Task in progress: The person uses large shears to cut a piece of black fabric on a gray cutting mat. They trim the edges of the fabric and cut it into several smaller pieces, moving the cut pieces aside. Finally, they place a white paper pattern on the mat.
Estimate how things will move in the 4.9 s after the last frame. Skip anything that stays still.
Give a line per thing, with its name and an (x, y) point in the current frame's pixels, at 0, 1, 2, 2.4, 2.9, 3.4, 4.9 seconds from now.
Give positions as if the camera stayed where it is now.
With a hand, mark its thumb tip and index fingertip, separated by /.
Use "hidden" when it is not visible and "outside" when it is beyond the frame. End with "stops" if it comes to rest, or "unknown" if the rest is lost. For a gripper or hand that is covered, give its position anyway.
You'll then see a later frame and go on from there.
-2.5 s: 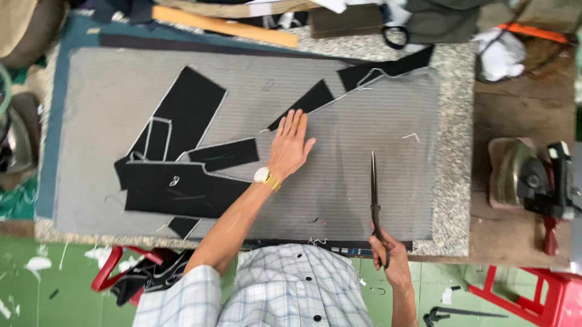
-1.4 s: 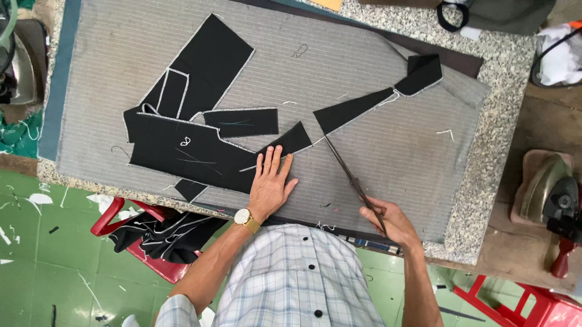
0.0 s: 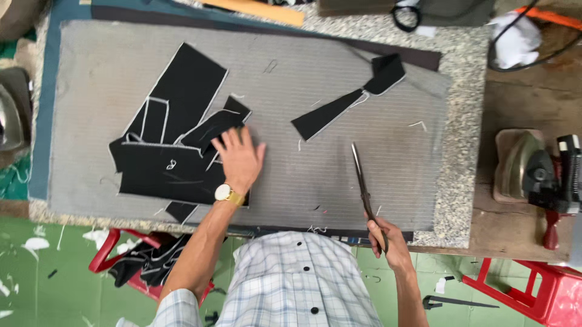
large metal shears: (366, 198) (342, 189) (332, 181) (328, 175) (336, 188) (395, 207) (378, 219)
long tapered black fabric piece: (323, 115) (262, 149) (264, 150) (265, 149) (261, 153) stops
black fabric strip with rounded end: (386, 74) (386, 74) (386, 74) (386, 74) (386, 74) (386, 74) (316, 160)
small black fabric wedge: (229, 118) (233, 100) stops
left hand: (263, 147)/(244, 127) (271, 187)/(256, 166) (271, 186)/(257, 166) (271, 186)/(257, 166) (302, 161)/(287, 137) (360, 215)/(367, 204) (289, 161)/(290, 149)
right hand: (368, 220)/(363, 216) (349, 214)/(345, 207) (340, 197)/(334, 206) (330, 192)/(332, 193) (339, 212)/(340, 206) (393, 231)/(386, 220) (385, 241)/(377, 236)

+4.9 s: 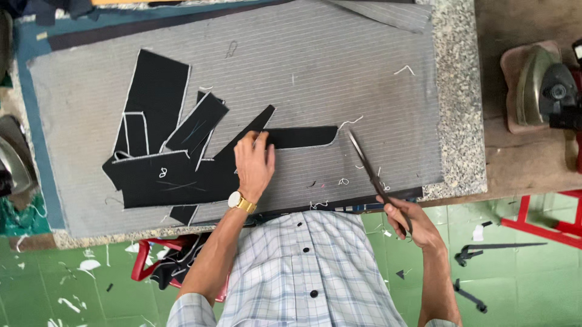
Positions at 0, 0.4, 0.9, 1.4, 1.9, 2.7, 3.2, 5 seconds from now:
large metal shears: (376, 183) (370, 172) (429, 193) (453, 228) (468, 234) (422, 138) (384, 85) (374, 94)
black fabric panel marked 8: (176, 181) (176, 181) (176, 181) (176, 181) (176, 181) (176, 181) (176, 181) (157, 175)
left hand: (270, 145)/(267, 132) (298, 165)/(292, 148) (386, 235)/(394, 224) (406, 256)/(414, 248) (412, 93)/(405, 64) (288, 227)/(284, 215) (234, 205)/(217, 190) (197, 169)/(180, 152)
right hand: (386, 204)/(380, 200) (373, 200)/(376, 192) (428, 216)/(423, 210) (452, 252)/(443, 244) (469, 265)/(462, 248) (423, 166)/(422, 156) (381, 117)/(392, 109) unknown

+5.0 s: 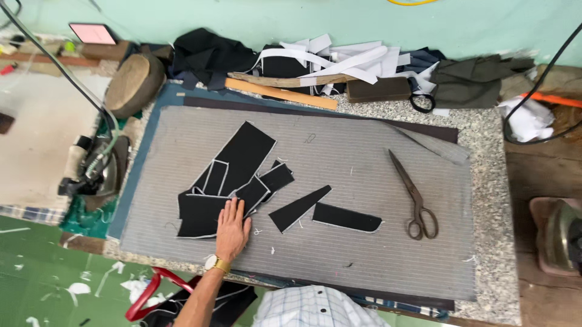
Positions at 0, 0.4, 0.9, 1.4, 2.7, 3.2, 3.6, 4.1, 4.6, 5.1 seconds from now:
white rectangular sheet: hidden hidden outside outside outside outside outside outside (346, 180) (365, 186)
black fabric panel marked 8: (215, 213) (214, 206) (215, 213) (238, 201) stops
left hand: (250, 219)/(243, 200) (249, 214)/(241, 194) (250, 223)/(241, 202) (250, 188)/(247, 176) outside outside outside (231, 27)/(223, 27) (359, 206)/(371, 200) (333, 201)/(320, 188)

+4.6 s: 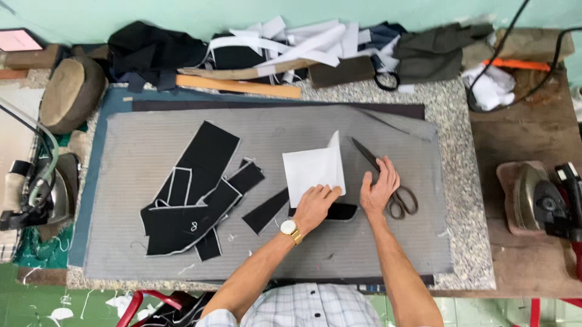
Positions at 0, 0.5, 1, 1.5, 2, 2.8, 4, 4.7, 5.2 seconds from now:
large metal shears: (386, 177) (386, 177) (386, 177) (386, 177) (386, 177) (388, 185) (354, 230) (352, 221) (352, 217)
white rectangular sheet: (314, 173) (334, 176) (318, 170) (309, 167) stops
left hand: (330, 197)/(341, 189) (303, 195)/(288, 184) (289, 190)/(281, 174) (309, 173)/(302, 156) (321, 181)/(314, 157) (322, 181)/(321, 160) stops
right hand: (368, 173)/(377, 161) (367, 193)/(380, 183) (352, 190)/(362, 177) (337, 178)/(341, 164) (317, 167)/(325, 146) (395, 214)/(396, 198) (353, 249)/(352, 240) (349, 240)/(354, 237) (350, 237)/(351, 234)

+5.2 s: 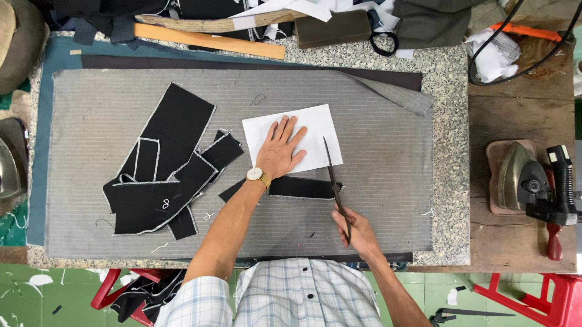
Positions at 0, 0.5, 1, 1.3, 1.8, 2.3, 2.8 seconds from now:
large metal shears: (336, 190) (334, 179) (330, 162) (337, 180) (333, 171) (327, 154) (363, 146)
right hand: (333, 214)/(335, 209) (328, 202)/(332, 197) (324, 182)/(324, 187) (338, 198)/(334, 208) (330, 188)/(329, 202) (321, 171)/(321, 179) (356, 173)/(365, 168)

